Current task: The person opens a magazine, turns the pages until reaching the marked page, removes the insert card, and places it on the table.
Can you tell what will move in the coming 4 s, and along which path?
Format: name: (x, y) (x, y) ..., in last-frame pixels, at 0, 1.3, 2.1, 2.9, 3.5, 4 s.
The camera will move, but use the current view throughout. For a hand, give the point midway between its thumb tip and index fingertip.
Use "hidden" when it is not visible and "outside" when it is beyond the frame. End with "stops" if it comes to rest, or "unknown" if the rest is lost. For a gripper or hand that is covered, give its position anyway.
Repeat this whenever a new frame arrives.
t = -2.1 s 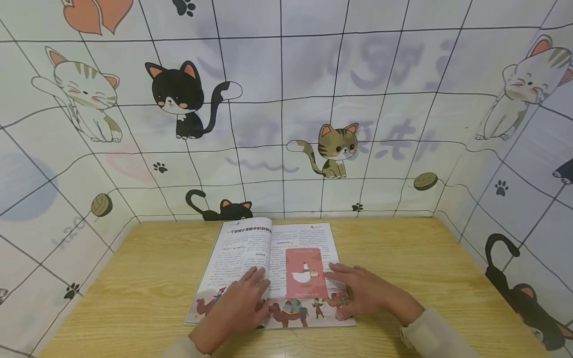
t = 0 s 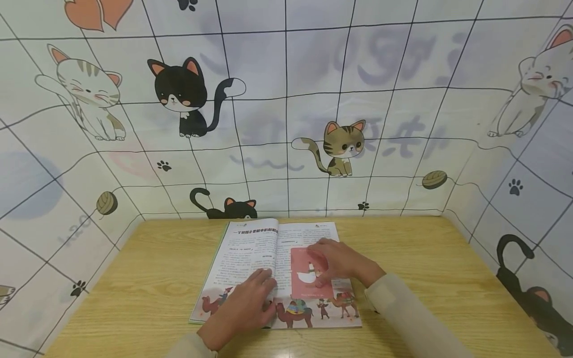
pink card with white goose: (311, 272) (310, 277) (326, 272) (380, 268) (398, 274) (397, 277)
right hand: (314, 268) (323, 263) (343, 253) (393, 247) (413, 256) (409, 264)

